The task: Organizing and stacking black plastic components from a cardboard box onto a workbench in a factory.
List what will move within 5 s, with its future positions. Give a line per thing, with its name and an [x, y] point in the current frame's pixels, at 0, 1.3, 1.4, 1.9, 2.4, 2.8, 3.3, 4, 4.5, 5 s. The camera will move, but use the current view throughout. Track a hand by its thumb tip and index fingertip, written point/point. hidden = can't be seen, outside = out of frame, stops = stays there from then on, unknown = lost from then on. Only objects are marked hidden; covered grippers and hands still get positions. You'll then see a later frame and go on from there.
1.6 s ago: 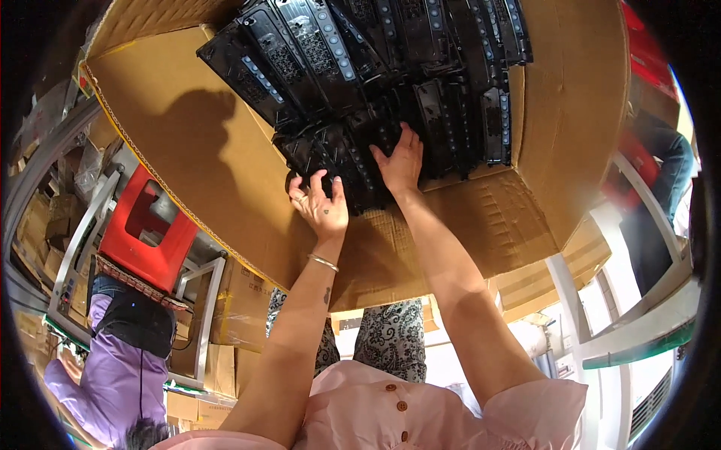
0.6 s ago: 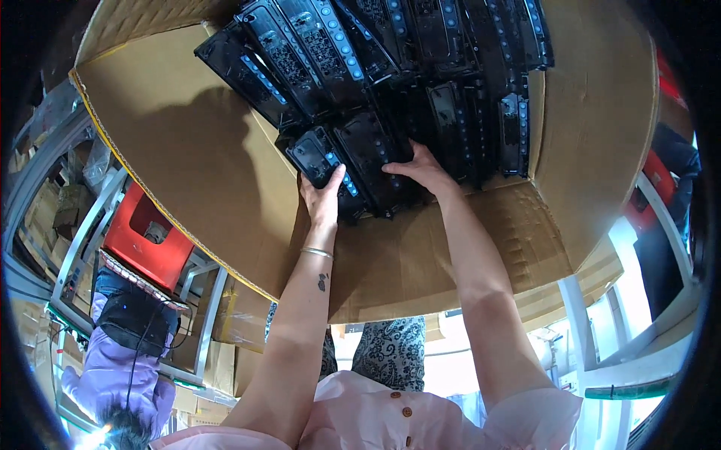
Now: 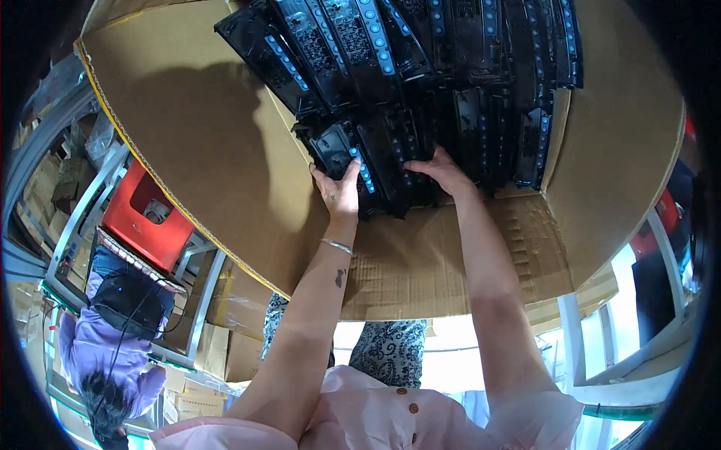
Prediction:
bunch of black plastic panels: [367, 160] [376, 170] [374, 167] [374, 174] [365, 171] [367, 190] [394, 441] hidden hidden hidden
left hand: [355, 159]/[313, 157] [375, 180]/[337, 145] [374, 178]/[346, 145] [374, 188]/[360, 158] [367, 188]/[355, 158] [374, 217]/[355, 178] outside/[359, 417] unknown
right hand: [405, 165]/[419, 141] [404, 170]/[410, 146] [404, 169]/[411, 146] [402, 174]/[403, 147] [394, 172]/[389, 145] [399, 201]/[391, 165] outside/[493, 422] unknown

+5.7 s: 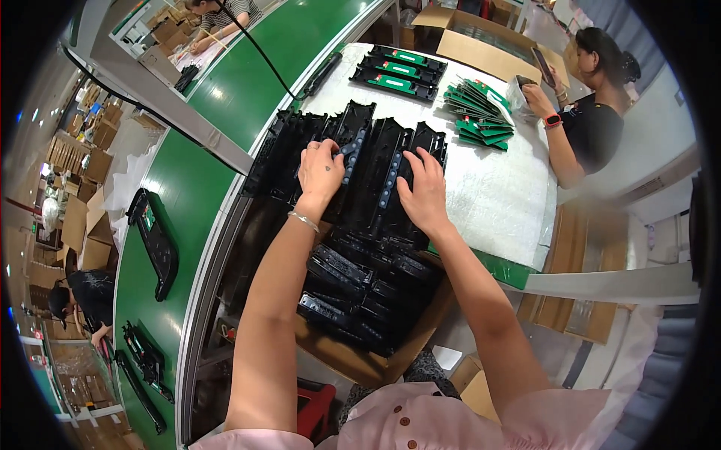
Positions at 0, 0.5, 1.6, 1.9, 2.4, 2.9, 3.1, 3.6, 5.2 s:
left hand: [340, 154]/[334, 149] [282, 173]/[276, 168] [333, 279]/[315, 283] [335, 289]/[325, 292] [346, 275]/[338, 276] [346, 275]/[326, 282] [340, 277]/[329, 286] [335, 281]/[331, 289] [343, 272]/[337, 271]
right hand: [403, 179]/[410, 154] [390, 263]/[385, 251] [358, 240]/[360, 238] [357, 242]/[361, 223] [354, 250]/[354, 235] [359, 248]/[364, 224] [362, 246]/[367, 225] [357, 246]/[363, 224] [349, 251]/[346, 241]

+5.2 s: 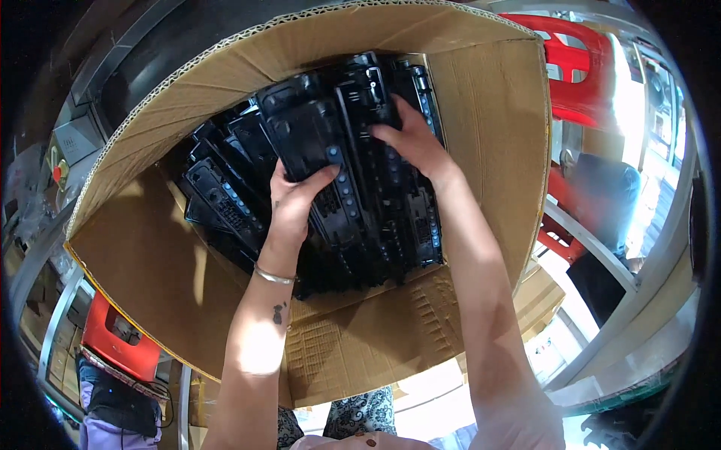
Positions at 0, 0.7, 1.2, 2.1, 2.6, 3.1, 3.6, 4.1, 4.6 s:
bunch of black plastic panels: [349, 157] [333, 168] [338, 179] hidden [609, 323] [603, 306] [596, 312] [594, 325] [581, 323]
left hand: [334, 168]/[316, 147] [319, 177]/[303, 156] [322, 173]/[313, 158] unknown
right hand: [377, 127]/[380, 99] [348, 154]/[357, 117] [350, 172]/[357, 145] unknown

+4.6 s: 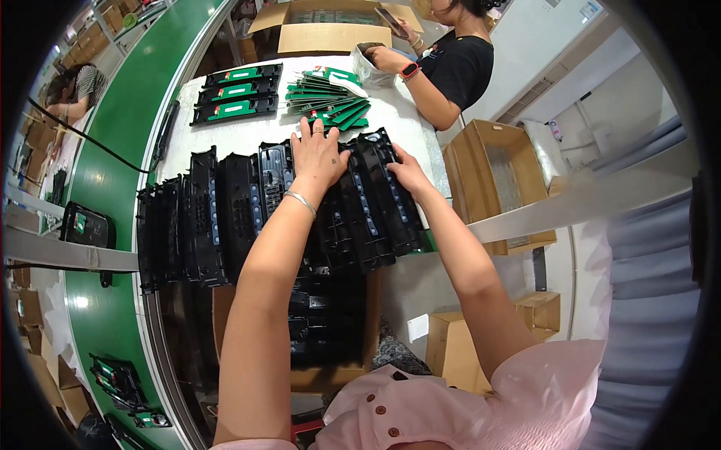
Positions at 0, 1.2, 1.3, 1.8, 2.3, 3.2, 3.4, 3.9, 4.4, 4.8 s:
bunch of black plastic panels: [363, 205] [358, 199] [355, 199] [363, 165] stops
left hand: [348, 153]/[334, 129] [335, 266]/[352, 239] [334, 267]/[349, 242] [301, 337]/[292, 341] [289, 342]/[289, 357] [284, 345]/[277, 360] [282, 354]/[279, 358] [281, 345]/[284, 354] [273, 339]/[278, 347] [269, 340]/[273, 345]
right hand: [389, 166]/[386, 142] [315, 132]/[316, 117] [313, 135]/[311, 121] [317, 338]/[306, 325] [288, 321]/[283, 301] [281, 335]/[279, 311] [283, 333]/[276, 305] [287, 328]/[280, 309] [276, 330]/[276, 313] [279, 334]/[272, 311]

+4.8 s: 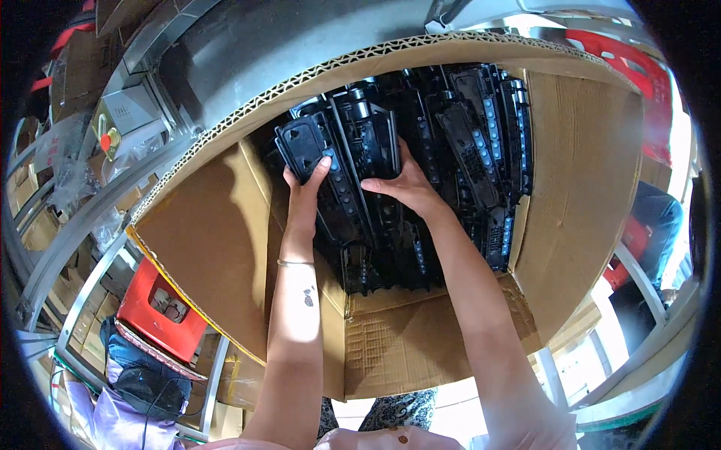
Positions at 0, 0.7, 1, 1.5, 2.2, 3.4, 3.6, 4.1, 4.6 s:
bunch of black plastic panels: [349, 169] [355, 174] [349, 168] [341, 173] [341, 178] [388, 425] hidden hidden hidden
left hand: [325, 161]/[303, 155] [340, 170]/[312, 150] [332, 166]/[289, 154] [318, 171]/[272, 167] [310, 171]/[303, 156] [284, 346]/[303, 286] unknown
right hand: [359, 187]/[387, 130] [372, 190]/[390, 132] [373, 187]/[391, 131] [371, 193]/[385, 140] [367, 178]/[380, 138] outside/[508, 295] unknown

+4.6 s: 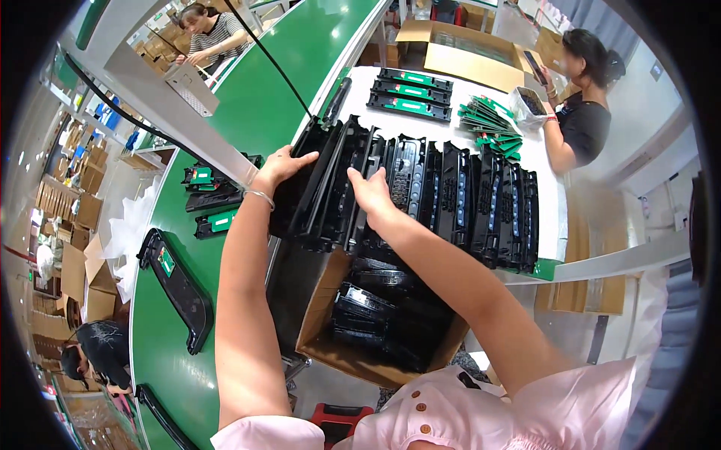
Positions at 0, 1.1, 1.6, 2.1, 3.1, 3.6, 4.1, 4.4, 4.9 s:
black plastic panel with blue buttons: hidden hidden hidden hidden [384, 257] [388, 254] [388, 271] [381, 272] [376, 273]
left hand: [314, 156]/[288, 148] [292, 156]/[288, 140] [310, 187]/[304, 163] [381, 322]/[379, 322] [383, 292]/[375, 302] [377, 291]/[367, 292] [381, 297]/[372, 297] [380, 297]/[373, 296] [379, 292]/[372, 292]
right hand: [347, 168]/[380, 167] [313, 191]/[328, 156] [341, 231]/[337, 198] [406, 292]/[405, 276] [388, 267]/[387, 261] [390, 257]/[392, 242] [389, 260]/[389, 255] [386, 267]/[383, 261] [379, 271]/[378, 260]

